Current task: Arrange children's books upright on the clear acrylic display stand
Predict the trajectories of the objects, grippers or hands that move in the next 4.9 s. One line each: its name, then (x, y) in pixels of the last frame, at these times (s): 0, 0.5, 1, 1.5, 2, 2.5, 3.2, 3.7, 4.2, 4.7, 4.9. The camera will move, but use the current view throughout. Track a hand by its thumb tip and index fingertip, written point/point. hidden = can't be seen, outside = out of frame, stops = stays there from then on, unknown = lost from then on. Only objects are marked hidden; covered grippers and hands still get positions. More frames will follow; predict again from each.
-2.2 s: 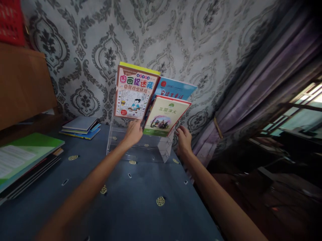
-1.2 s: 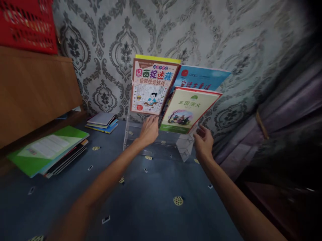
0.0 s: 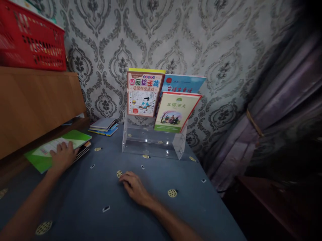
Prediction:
green picture puzzle book: (59, 149) (59, 143) (62, 143) (64, 143) (74, 156) (85, 174) (106, 187) (107, 177) (105, 182) stops
right hand: (124, 183)/(117, 184) (125, 178)/(119, 180) (129, 175)/(123, 181) (123, 178)/(120, 182) (125, 181)/(119, 183) (125, 180)/(119, 181) (134, 194)/(124, 189) (113, 186)/(109, 172) (106, 183)/(110, 167) (113, 185)/(117, 170) (118, 184)/(122, 170)

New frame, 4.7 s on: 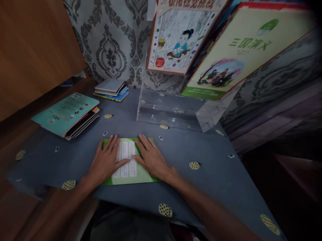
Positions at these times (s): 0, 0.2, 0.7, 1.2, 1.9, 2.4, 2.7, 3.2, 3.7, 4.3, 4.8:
green picture puzzle book: (128, 161) (126, 161) (128, 161) (125, 161) (130, 166) (130, 167) (130, 166) (130, 166) (129, 166) (130, 165) (130, 164)
left hand: (127, 157)/(120, 139) (116, 152)/(111, 137) (114, 149)/(109, 140) (115, 152)/(116, 140) (113, 159)/(111, 159) (112, 150)/(114, 144) (112, 150)/(113, 147) (112, 150)/(112, 149) (140, 139)/(144, 133) (141, 149)/(147, 144) (145, 172)/(154, 168)
right hand: (131, 156)/(133, 140) (137, 155)/(138, 140) (137, 153)/(139, 137) (144, 167)/(145, 155) (127, 141)/(118, 138) (115, 145)/(112, 139) (119, 147)/(121, 138) (143, 141)/(143, 132) (148, 138)/(143, 131) (148, 137)/(143, 131) (142, 142)/(143, 131)

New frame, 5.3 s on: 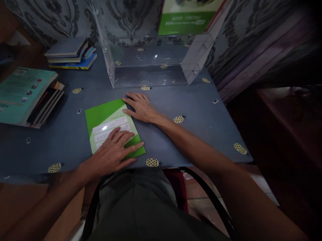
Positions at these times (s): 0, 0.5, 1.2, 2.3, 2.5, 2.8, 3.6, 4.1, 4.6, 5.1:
green picture puzzle book: (114, 133) (108, 122) (107, 119) (109, 125) (108, 126) (108, 125) (107, 124) (109, 143) (111, 154) (112, 137)
left hand: (135, 157)/(143, 144) (133, 138)/(139, 127) (133, 140)/(141, 132) (112, 101)/(116, 94) (112, 101)/(117, 94) (112, 101)/(117, 95) (105, 113)/(109, 106) (104, 168)/(102, 141) (90, 170)/(100, 161) (72, 119)/(82, 116)
right hand: (122, 110)/(122, 98) (122, 114)/(120, 103) (131, 118)/(127, 110) (136, 131)/(127, 127) (134, 132)/(125, 126) (122, 162)/(116, 147) (135, 156)/(129, 141) (138, 169)/(132, 149) (146, 157)/(138, 148) (145, 97)/(150, 93)

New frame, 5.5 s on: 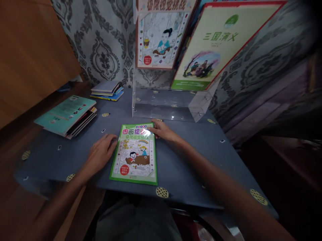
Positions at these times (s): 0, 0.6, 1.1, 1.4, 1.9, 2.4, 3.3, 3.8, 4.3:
left hand: (117, 142)/(119, 141) (121, 135)/(119, 118) (123, 134)/(120, 119) (125, 133)/(127, 128) (143, 130)/(149, 126) (147, 149)/(158, 147) (134, 156)/(140, 150) (122, 141)/(118, 132) (123, 132)/(123, 129)
right hand: (143, 129)/(149, 128) (119, 139)/(116, 132) (145, 132)/(140, 127) (150, 126)/(144, 121) (153, 121)/(147, 117) (153, 122)/(145, 119) (142, 162)/(140, 147) (143, 168)/(138, 152) (150, 141)/(149, 130)

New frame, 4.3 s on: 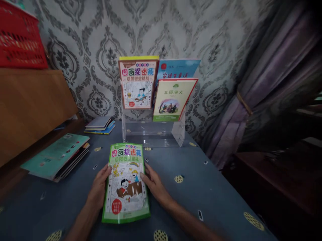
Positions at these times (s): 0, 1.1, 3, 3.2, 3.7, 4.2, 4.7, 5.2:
green picture puzzle book: (126, 181) (125, 142) (137, 89) (136, 92) (136, 93) (138, 93) (139, 100) (139, 100)
left hand: (115, 165)/(115, 162) (109, 140)/(111, 141) (121, 87)/(121, 94) (121, 90)/(121, 95) (122, 93)/(120, 97) (124, 93)/(124, 95) (126, 100)/(124, 104) (125, 103)/(125, 103)
right hand: (140, 172)/(139, 160) (144, 145)/(144, 148) (151, 94)/(152, 93) (150, 98)/(151, 97) (152, 98)/(151, 99) (154, 96)/(152, 84) (155, 96)/(152, 79) (145, 119)/(140, 114)

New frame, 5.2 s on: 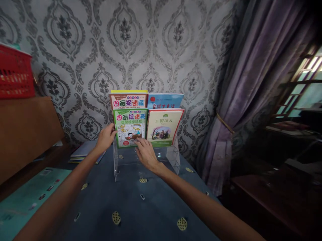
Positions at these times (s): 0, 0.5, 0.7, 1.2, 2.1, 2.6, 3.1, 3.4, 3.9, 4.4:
teal paperback book: (30, 196) (30, 196) (30, 196) (30, 196) (30, 196) (30, 196) (30, 196) (22, 204) (24, 202) (22, 205)
left hand: (116, 131)/(116, 131) (116, 132)/(115, 131) (116, 131)/(114, 132) (114, 131)/(114, 132) (114, 134)/(113, 130) (114, 137)/(113, 133) (102, 155)/(103, 149) (65, 180)/(57, 175) (52, 190)/(39, 191) (50, 195)/(45, 197)
right hand: (137, 148)/(132, 142) (132, 144)/(131, 140) (131, 144)/(130, 140) (131, 144)/(130, 140) (139, 145)/(136, 140) (140, 147)/(137, 142) (134, 170)/(129, 168) (130, 197)/(124, 194) (130, 200)/(125, 198) (130, 202)/(125, 200)

